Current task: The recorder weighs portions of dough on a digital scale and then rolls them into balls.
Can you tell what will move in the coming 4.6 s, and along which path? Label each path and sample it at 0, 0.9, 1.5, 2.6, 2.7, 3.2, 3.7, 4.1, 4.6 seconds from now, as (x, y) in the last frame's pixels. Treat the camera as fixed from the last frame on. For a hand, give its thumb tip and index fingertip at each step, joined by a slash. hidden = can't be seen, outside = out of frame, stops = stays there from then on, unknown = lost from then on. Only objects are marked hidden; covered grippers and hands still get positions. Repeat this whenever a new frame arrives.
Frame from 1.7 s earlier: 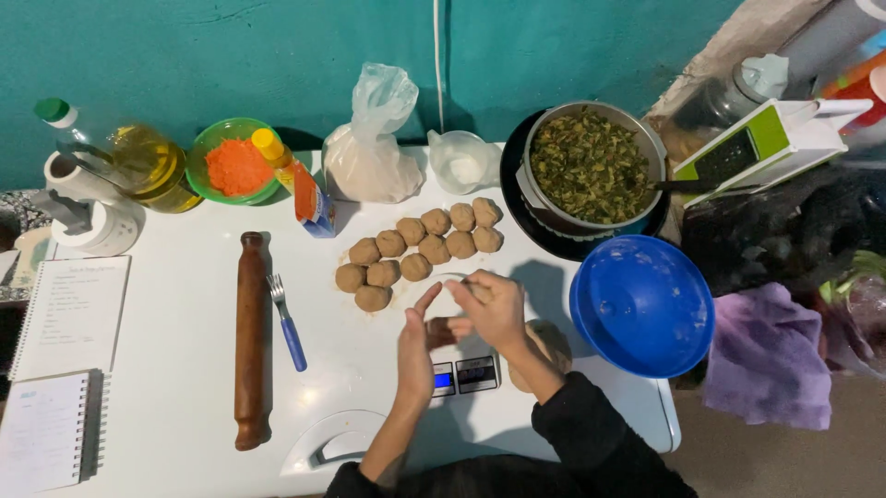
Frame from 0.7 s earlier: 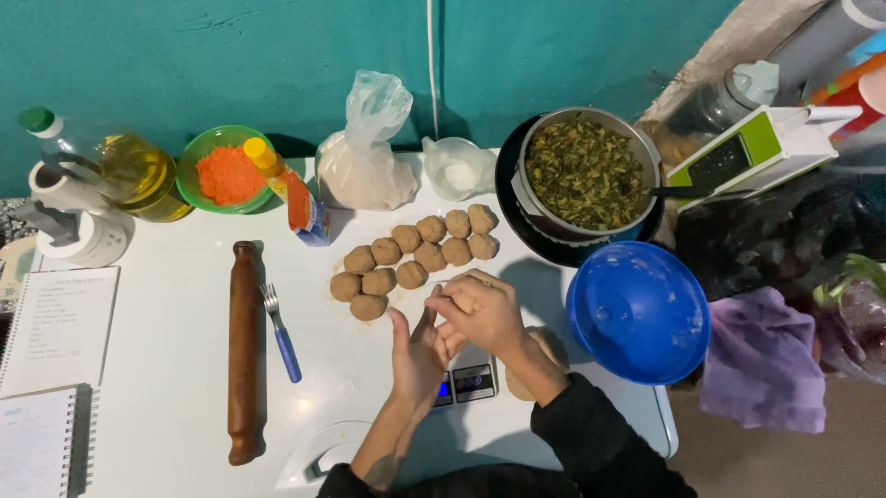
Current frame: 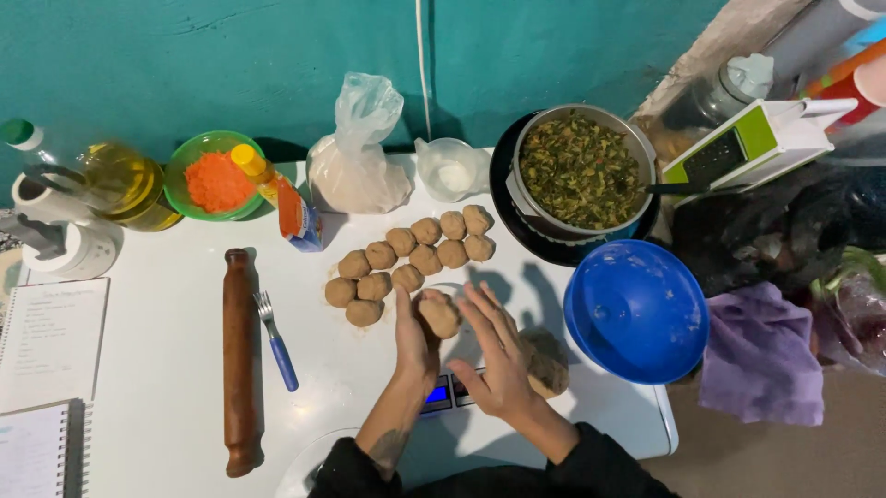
large lump of dough: (543, 362) (543, 362) (526, 379) (537, 381) (529, 389) (531, 371) stops
dough ball: (439, 315) (483, 275) stops
dough ball: hidden hidden hidden (539, 350) (526, 336) (422, 311) (438, 335) (434, 309) (442, 313)
left hand: (393, 288)/(436, 297) (396, 355)/(428, 354) (437, 369)/(451, 367) (523, 372)/(502, 326) (510, 364)/(496, 324) (386, 292)/(432, 314) (385, 307)/(454, 308) (338, 339)/(368, 329) (317, 362)/(350, 348)
right hand: (453, 346)/(464, 294) (503, 302)/(483, 267) (498, 342)/(517, 336) (567, 335)/(537, 354) (581, 310)/(526, 316) (499, 327)/(484, 347) (419, 309)/(438, 310) (438, 324)/(425, 300) (493, 305)/(489, 297)

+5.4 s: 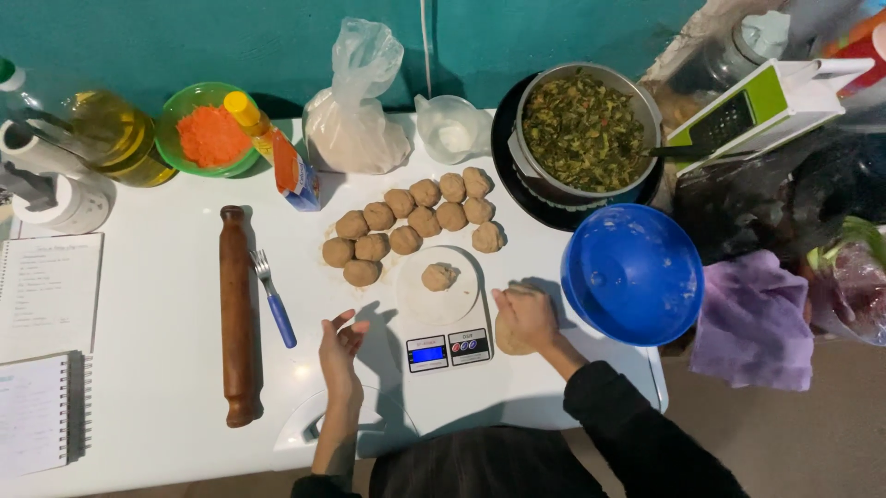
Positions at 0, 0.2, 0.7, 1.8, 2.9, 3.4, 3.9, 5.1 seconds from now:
large lump of dough: (515, 329) (509, 331) (516, 338) (531, 341) stops
left hand: (323, 322)/(354, 313) (463, 352)/(466, 323) (516, 387)/(494, 329) (325, 329)/(353, 321) (349, 313)/(370, 306) (416, 265)/(432, 265) (362, 268)/(438, 252) (406, 284)/(422, 260)
right hand: (499, 287)/(514, 304) (486, 299)/(497, 302) (490, 254)/(490, 286) (494, 288)/(487, 282) (434, 299)/(434, 265) (444, 280)/(426, 285) (412, 285)/(424, 260) (448, 259)/(451, 282)

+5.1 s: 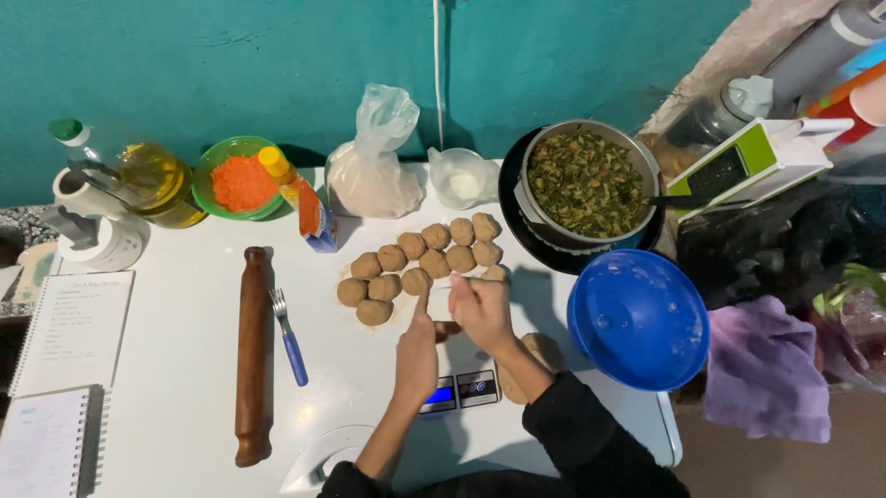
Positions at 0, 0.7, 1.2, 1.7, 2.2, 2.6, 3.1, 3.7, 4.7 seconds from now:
large lump of dough: (532, 365) (513, 366) (516, 371) (525, 373) (526, 387) (540, 382) (544, 391) (526, 368) (526, 368)
dough ball: hidden hidden hidden hidden hidden (575, 330) (588, 295) hidden (422, 320)
left hand: (412, 310)/(428, 289) (314, 288)/(303, 290) (327, 297)/(303, 282) (542, 399)/(517, 334) (535, 394)/(534, 374) (546, 371)/(546, 354) (554, 391)/(544, 364) (486, 303)/(497, 274) (397, 302)/(417, 294)
right hand: (453, 289)/(456, 312) (512, 353)/(518, 333) (514, 404)/(502, 351) (512, 377)/(531, 331) (515, 337)/(526, 348) (592, 296)/(579, 322) (648, 268)/(595, 273) (559, 300)/(500, 301) (429, 302)/(436, 294)

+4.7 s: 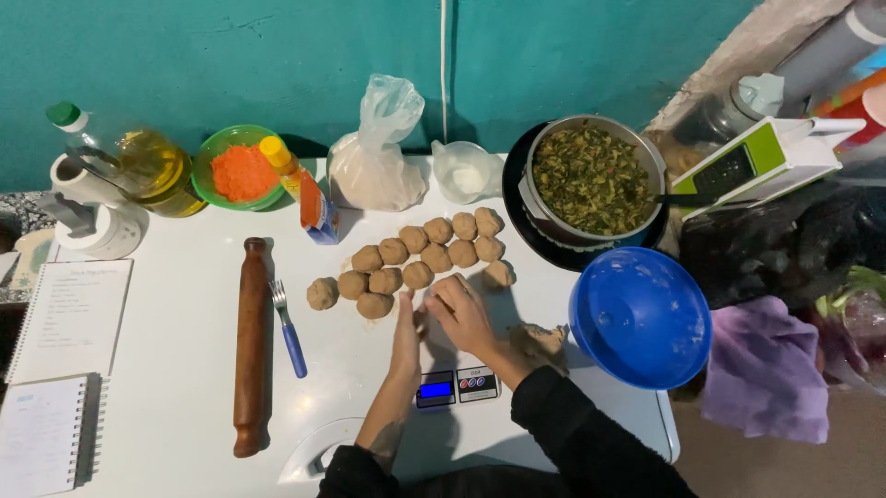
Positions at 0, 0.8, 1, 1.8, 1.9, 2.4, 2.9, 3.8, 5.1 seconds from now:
large lump of dough: (540, 349) (540, 349) (540, 349) (525, 363) (525, 357) (521, 366) (518, 369) (541, 359) (541, 359)
dough ball: (422, 315) (443, 314) stops
left hand: (397, 297)/(417, 290) (341, 339)/(368, 327) (320, 351)/(349, 340) (318, 357)/(347, 347) (328, 356)/(353, 349) (427, 361)/(434, 362) (537, 442)/(513, 370) (503, 445)/(515, 408) (360, 354)/(375, 349)
right hand: (430, 298)/(437, 290) (499, 275)/(471, 260) (552, 296)/(522, 292) (536, 334)/(537, 320) (517, 345)/(530, 317) (494, 321)/(508, 331) (508, 313)/(511, 336) (457, 322)/(438, 308) (510, 318)/(512, 316)

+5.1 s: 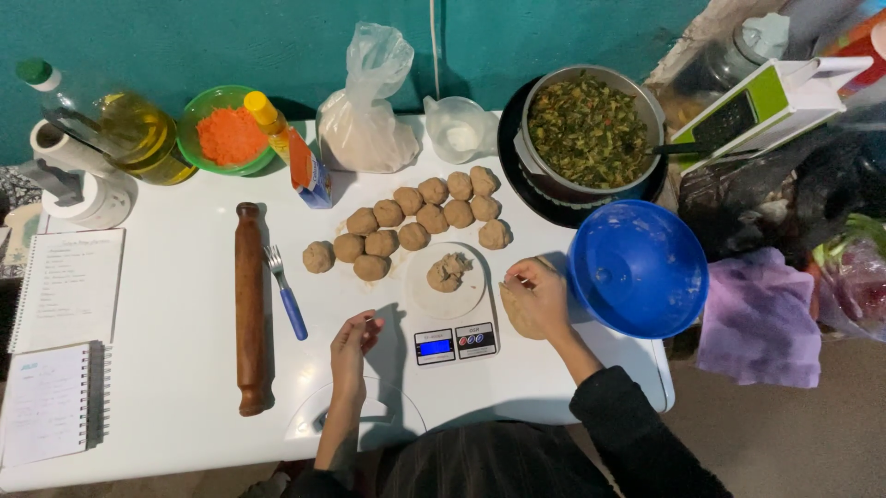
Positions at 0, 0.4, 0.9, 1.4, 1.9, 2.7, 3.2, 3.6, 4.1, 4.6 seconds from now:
large lump of dough: (525, 310) (525, 310) (525, 310) (527, 306) (527, 301) (543, 300) (543, 300) (517, 300) (523, 305) (519, 312)
left hand: (359, 319)/(375, 313) (384, 301)/(390, 294) (454, 279)/(448, 257) (455, 272)/(457, 254) (354, 289)/(360, 278) (380, 292)/(380, 277) (451, 269)/(449, 260) (441, 268)/(438, 245) (360, 270)/(365, 260) (352, 280)/(360, 271)
right hand: (508, 278)/(510, 275) (465, 268)/(470, 249) (450, 273)/(452, 256) (510, 297)/(512, 281) (514, 313)/(522, 293) (479, 275)/(479, 262) (460, 268)/(457, 258) (505, 292)/(505, 263) (528, 313)/(536, 284) (526, 308)/(529, 288)

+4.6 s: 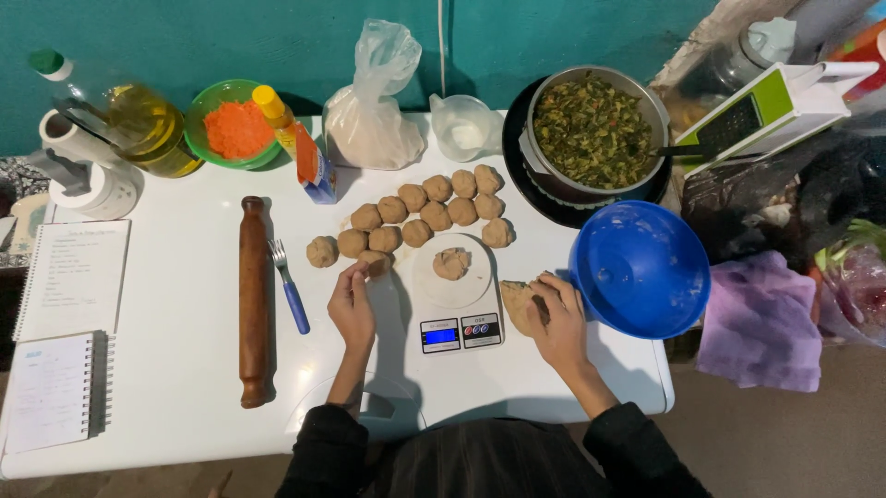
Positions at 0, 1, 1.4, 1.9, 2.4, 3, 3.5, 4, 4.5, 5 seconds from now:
large lump of dough: (525, 304) (548, 305) (548, 305) (548, 305) (548, 305) (548, 305) (548, 305) (540, 297) (540, 298) (527, 300)
dough ball: (451, 263) (463, 249) (410, 255) hidden hidden hidden hidden (331, 271) (336, 272) (328, 272)
left hand: (357, 273)/(364, 265) (433, 283)/(421, 251) (407, 227)/(426, 254) (394, 254)/(432, 240) (485, 270)/(452, 262) (447, 265)/(469, 253) (445, 279)/(426, 288) (343, 277)/(304, 257) (341, 284)/(305, 269) (377, 294)/(345, 265)
right hand: (530, 304)/(533, 284) (466, 246)/(470, 241) (476, 264)/(471, 254) (458, 214)/(463, 248) (511, 244)/(456, 292) (483, 233)/(487, 260) (489, 287)/(446, 299) (525, 323)/(531, 310) (528, 322)/(539, 284) (498, 316)/(521, 293)

